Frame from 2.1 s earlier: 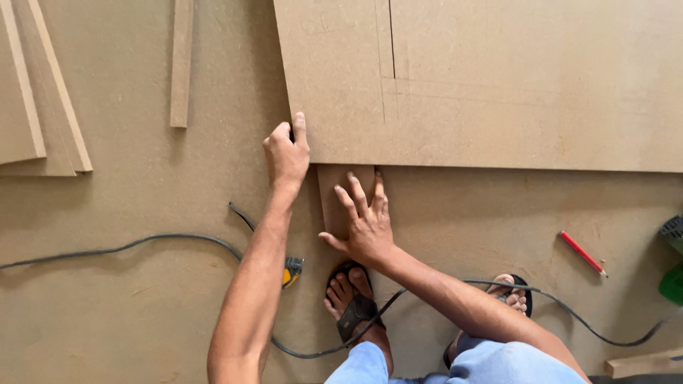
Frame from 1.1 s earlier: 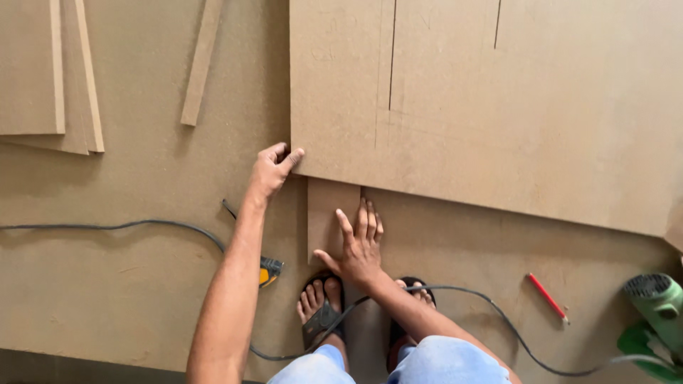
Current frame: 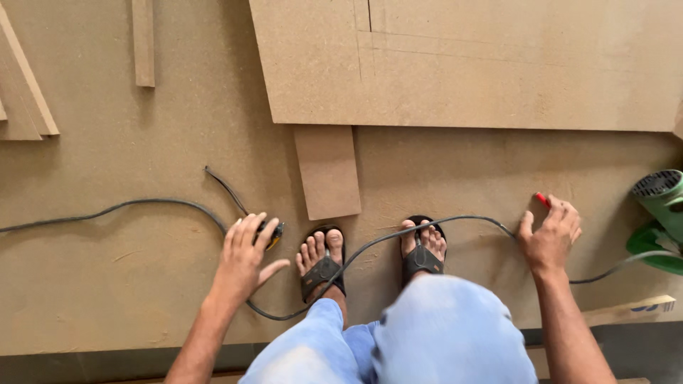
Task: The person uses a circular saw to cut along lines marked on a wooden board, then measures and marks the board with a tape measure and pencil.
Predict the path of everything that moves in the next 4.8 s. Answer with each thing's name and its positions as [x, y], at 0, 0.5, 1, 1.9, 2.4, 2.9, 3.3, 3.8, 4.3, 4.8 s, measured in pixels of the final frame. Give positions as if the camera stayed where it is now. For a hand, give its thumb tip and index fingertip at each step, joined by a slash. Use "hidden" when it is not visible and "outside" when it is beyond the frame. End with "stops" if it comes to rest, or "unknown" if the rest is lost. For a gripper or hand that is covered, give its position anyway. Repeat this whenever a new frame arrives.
yellow and black tape measure: [271, 234] [261, 221] [331, 145] [257, 60] [252, 48] [249, 41] [247, 40] [246, 42] stops
red pencil: [547, 204] [496, 172] [387, 106] outside outside outside outside outside stops
left hand: [285, 254]/[272, 216] [271, 242]/[253, 209] [360, 135]/[346, 111] [276, 9]/outside outside outside outside [277, 0]/outside [275, 2]/outside [275, 3]/outside
right hand: [528, 212]/[546, 196] [490, 171]/[490, 162] [368, 123]/[358, 110] [539, 16]/[532, 12] outside outside outside outside outside outside

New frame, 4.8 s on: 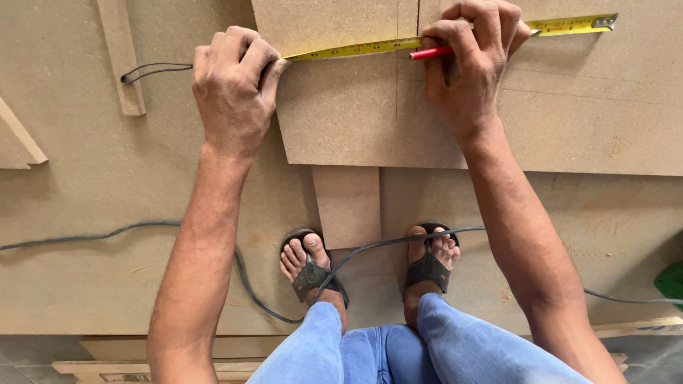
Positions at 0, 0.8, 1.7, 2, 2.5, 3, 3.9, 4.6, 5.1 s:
yellow and black tape measure: [251, 69] [256, 74] [258, 73] [259, 70] [259, 72] [258, 73] [260, 74] [259, 71] [230, 49]
red pencil: [442, 51] [440, 57] [467, 74] [459, 100] [455, 96] [453, 81] [455, 82] [464, 85] [671, 99]
left hand: [284, 62]/[274, 63] [285, 66]/[275, 70] [287, 66]/[278, 71] [288, 67]/[278, 71] [288, 67]/[279, 72] [286, 68]/[278, 68] [289, 68]/[281, 66] [289, 67]/[279, 68] [259, 33]/[246, 36]
right hand: [440, 47]/[431, 42] [437, 48]/[428, 41] [456, 59]/[446, 47] [433, 87]/[426, 85] [421, 80]/[410, 70] [412, 73]/[404, 64] [414, 73]/[404, 67] [421, 79]/[410, 73] [618, 83]/[616, 81]

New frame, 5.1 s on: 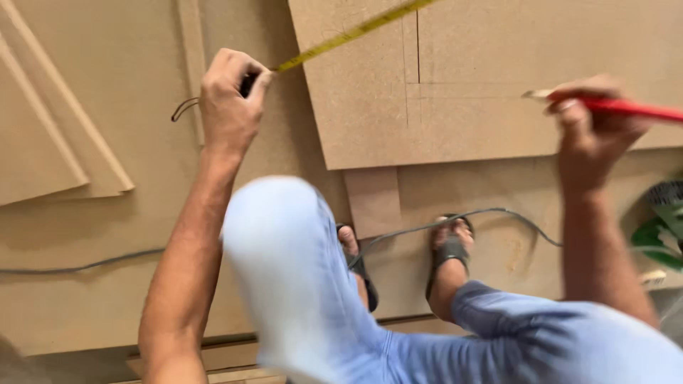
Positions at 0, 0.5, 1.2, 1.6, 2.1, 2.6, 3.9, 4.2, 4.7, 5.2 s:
yellow and black tape measure: [249, 83] outside outside outside outside stops
red pencil: [614, 106] [681, 60] outside outside outside outside outside outside stops
left hand: [273, 69]/[262, 72] outside outside outside outside outside outside stops
right hand: [571, 96]/[569, 94] [640, 55]/[639, 52] outside outside outside outside outside outside stops

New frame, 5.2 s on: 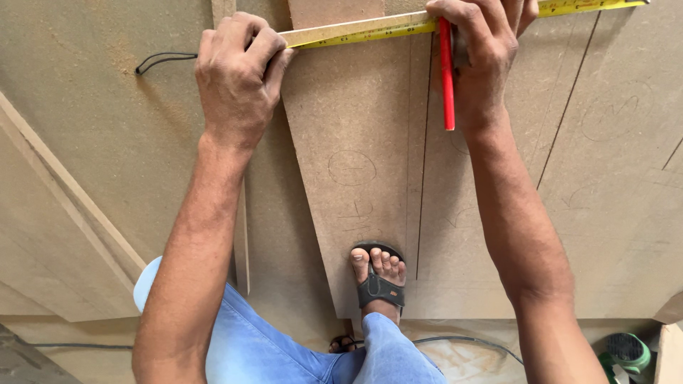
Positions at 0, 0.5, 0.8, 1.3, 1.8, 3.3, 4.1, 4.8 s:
red pencil: [447, 64] [477, 64] [490, 75] [515, 74] [495, 82] [484, 72] stops
right hand: [441, 14]/[432, 11] [449, 16]/[447, 10] [451, 38]/[450, 26] [452, 58]/[452, 48] [437, 74]/[433, 68] [428, 60]/[422, 50] [430, 62]/[429, 54] [426, 61]/[423, 53]

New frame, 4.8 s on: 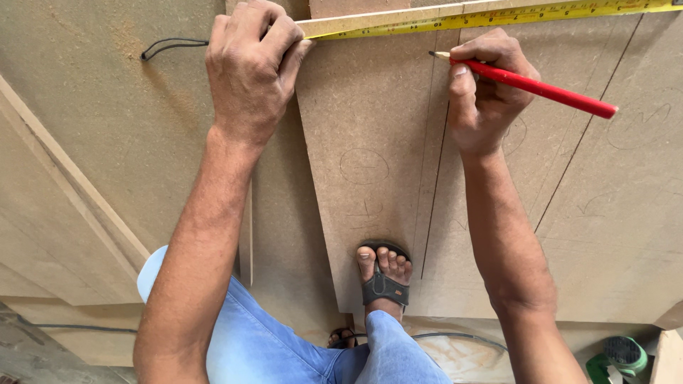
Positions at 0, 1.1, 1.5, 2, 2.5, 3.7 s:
yellow and black tape measure: [271, 52] [270, 52] [268, 51] [271, 50] [259, 22] [336, 170]
red pencil: [525, 83] [493, 72] [492, 71] [497, 73] [580, 129] outside
left hand: [306, 41]/[295, 45] [306, 39]/[294, 45] [305, 38]/[292, 43] [305, 36]/[293, 45] [277, 5]/[274, 7] [373, 143]/[375, 137]
right hand: [459, 66]/[457, 57] [445, 51]/[434, 38] [444, 50]/[434, 36] [446, 52]/[436, 38] [515, 103]/[511, 98] outside

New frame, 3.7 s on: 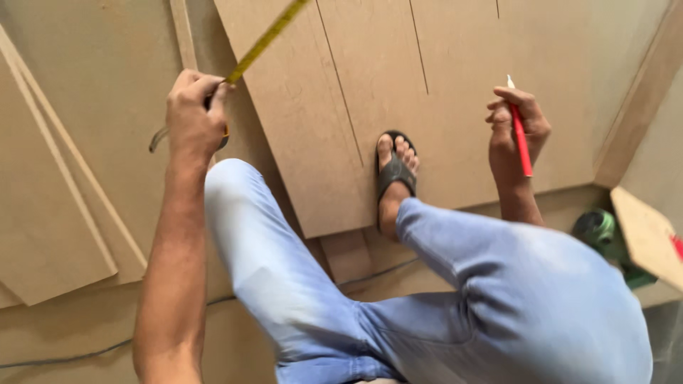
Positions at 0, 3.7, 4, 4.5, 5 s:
yellow and black tape measure: [213, 109] [230, 23] [228, 26] [226, 24] [226, 20]
red pencil: [520, 128] [421, 12] stops
left hand: [227, 84]/[229, 83] [357, 2]/outside stops
right hand: [501, 106]/[497, 93] outside stops

